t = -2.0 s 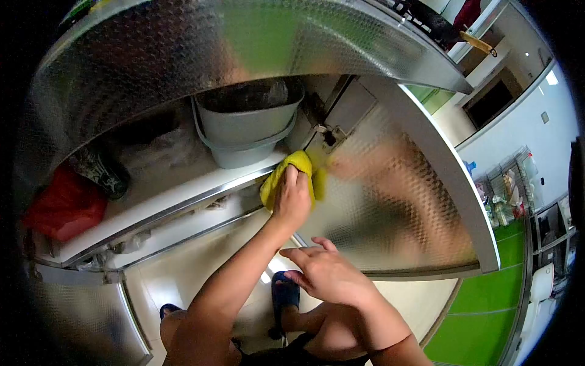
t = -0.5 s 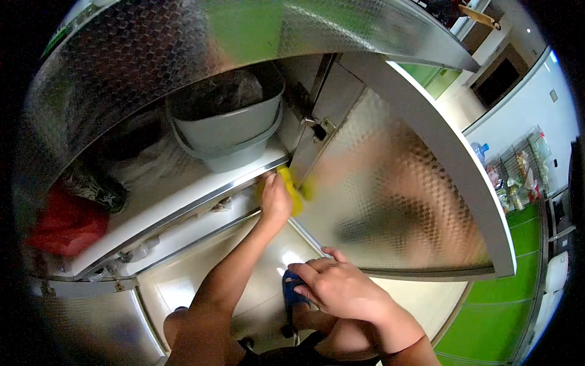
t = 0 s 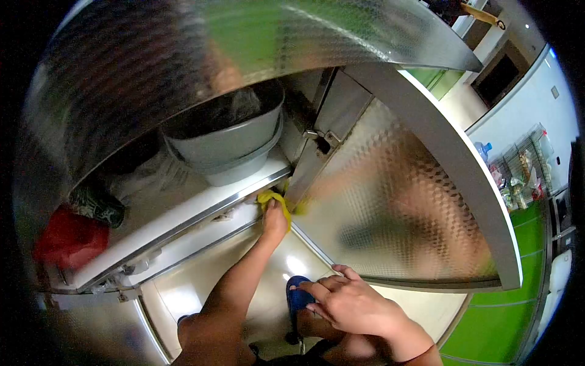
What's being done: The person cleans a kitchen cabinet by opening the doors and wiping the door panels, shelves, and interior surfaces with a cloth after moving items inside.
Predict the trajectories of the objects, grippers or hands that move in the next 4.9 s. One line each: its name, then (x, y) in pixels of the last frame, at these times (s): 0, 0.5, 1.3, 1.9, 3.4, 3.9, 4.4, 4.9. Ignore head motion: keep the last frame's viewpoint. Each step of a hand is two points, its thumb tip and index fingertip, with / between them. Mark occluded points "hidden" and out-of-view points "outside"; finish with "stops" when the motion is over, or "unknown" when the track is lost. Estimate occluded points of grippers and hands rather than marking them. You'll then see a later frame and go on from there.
yellow cleaning cloth: (273, 203) (281, 208) (268, 260) (238, 299) (220, 219) (246, 202) (212, 204) (199, 207)
left hand: (280, 210)/(280, 202) (278, 200)/(280, 195) (250, 260)/(258, 240) (211, 282)/(215, 268) (166, 212)/(169, 195) (182, 223)/(181, 204) (170, 221)/(176, 192) (155, 213)/(155, 181)
right hand: (315, 306)/(311, 287) (316, 305)/(312, 286) (292, 275)/(299, 248) (239, 316)/(237, 290) (205, 245)/(199, 230) (244, 196)/(253, 178) (219, 221)/(210, 210) (208, 225)/(198, 208)

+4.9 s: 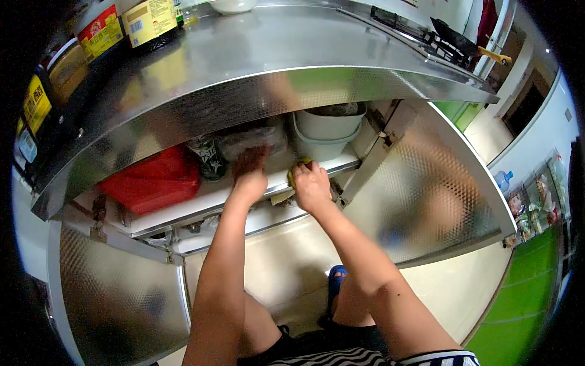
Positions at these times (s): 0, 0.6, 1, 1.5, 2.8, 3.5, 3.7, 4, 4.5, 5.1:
yellow cleaning cloth: (298, 173) (281, 182) (292, 185) (277, 192) (348, 187) (379, 173) (384, 174) (379, 176) (383, 181) (370, 194)
pale blue plastic basket with bagged eggs: (328, 130) (328, 130) (328, 130) (328, 130) (328, 130) (323, 120) (324, 121) (326, 134) (316, 136) (295, 246)
left hand: (260, 172)/(265, 149) (256, 176)/(264, 153) (257, 200)/(270, 177) (259, 238)/(255, 202) (318, 148)/(307, 142) (318, 108)/(299, 115) (307, 109)/(298, 111) (299, 126)/(299, 127) (279, 135)/(276, 136) (241, 280)/(244, 254)
right hand: (302, 187)/(297, 174) (285, 198)/(276, 184) (278, 203)/(272, 192) (277, 210)/(262, 194) (349, 194)/(353, 167) (381, 183)/(390, 159) (386, 186)/(395, 162) (380, 188)/(389, 163) (386, 185)/(392, 169) (372, 190)/(375, 178)

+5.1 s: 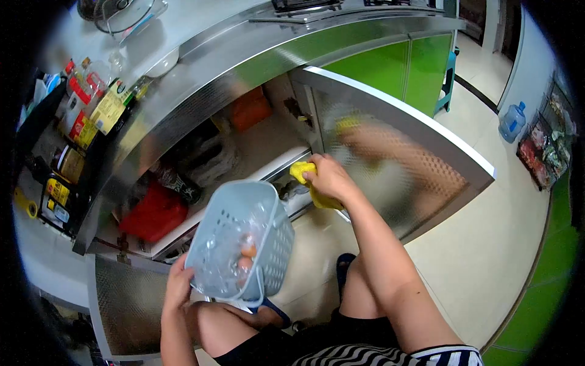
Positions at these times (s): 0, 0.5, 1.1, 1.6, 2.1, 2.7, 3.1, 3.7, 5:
yellow cleaning cloth: (308, 179) (268, 165) (278, 143) (281, 145) (247, 173) (260, 171) (263, 172) (286, 142) (290, 153)
pale blue plastic basket with bagged eggs: (241, 242) (246, 262) (244, 268) (237, 271) (248, 279) (243, 271) (246, 275) (241, 276) (236, 285)
left hand: (196, 270)/(200, 251) (210, 281)/(214, 266) (208, 284)/(209, 271) (203, 291)/(206, 276) (213, 293)/(216, 280) (209, 290)/(211, 272) (210, 291)/(213, 273) (210, 291)/(210, 274) (202, 298)/(206, 283)
right hand: (306, 175)/(313, 162) (270, 167)/(270, 158) (245, 139)/(246, 130) (280, 159)/(289, 154) (249, 184)/(250, 174) (261, 174)/(269, 169) (264, 172)/(269, 169) (278, 140)/(278, 130) (296, 158)/(298, 154)

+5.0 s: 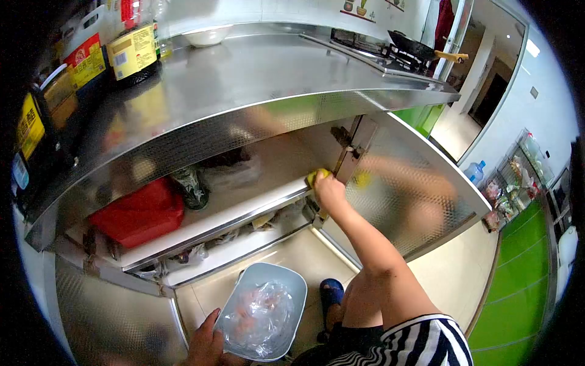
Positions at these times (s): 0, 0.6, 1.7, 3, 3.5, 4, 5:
yellow cleaning cloth: (316, 178) (348, 169) (333, 176) (344, 252) (369, 256) (375, 249) (375, 249)
pale blue plastic basket with bagged eggs: (261, 311) (275, 316) (259, 313) (259, 295) (291, 245) (328, 178) (277, 146)
left hand: (220, 329)/(220, 310) (237, 332)/(234, 310) (219, 333)/(217, 310) (221, 326)/(218, 299) (250, 301)/(242, 270) (305, 198)/(289, 179) (253, 136)/(245, 140)
right hand: (321, 183)/(323, 179) (323, 174)/(327, 176) (314, 182)/(317, 181) (340, 246)/(332, 238) (367, 250)/(357, 242) (383, 248)/(371, 242) (384, 250)/(373, 245)

